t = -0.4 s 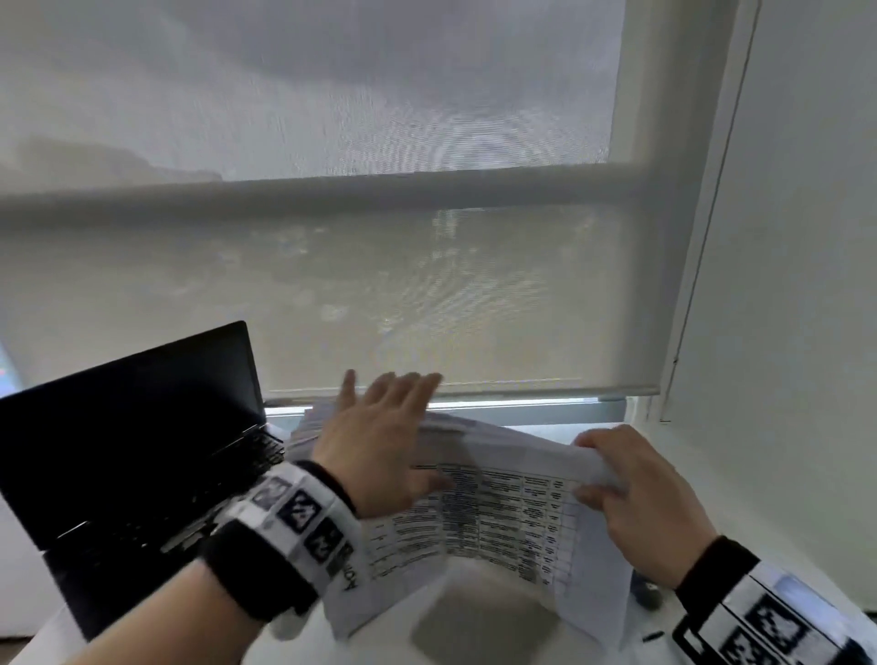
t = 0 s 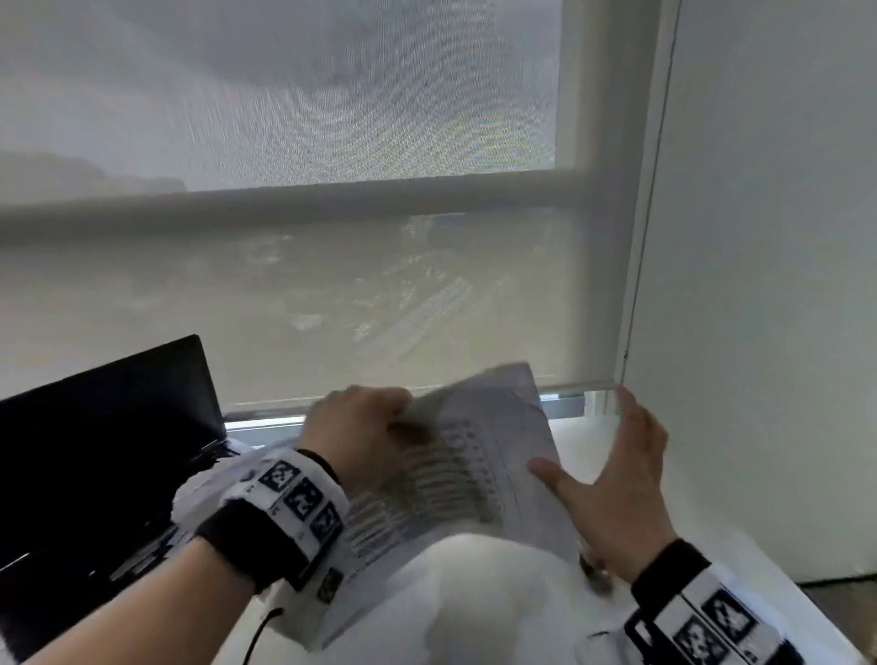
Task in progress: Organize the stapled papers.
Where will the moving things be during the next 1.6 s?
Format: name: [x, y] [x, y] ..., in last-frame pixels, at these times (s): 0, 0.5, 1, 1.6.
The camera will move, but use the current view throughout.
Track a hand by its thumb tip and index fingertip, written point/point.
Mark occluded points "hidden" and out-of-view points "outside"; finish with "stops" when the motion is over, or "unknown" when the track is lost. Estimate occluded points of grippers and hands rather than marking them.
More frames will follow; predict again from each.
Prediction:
stack of printed papers: [418, 487] [415, 397] [421, 477] [444, 529]
left hand: [428, 425]/[407, 419] [347, 351]/[338, 352] [368, 504]/[349, 511] [387, 540]/[362, 551]
right hand: [531, 464]/[608, 387] [475, 392]/[474, 370] [488, 526]/[489, 517] [617, 536]/[604, 516]

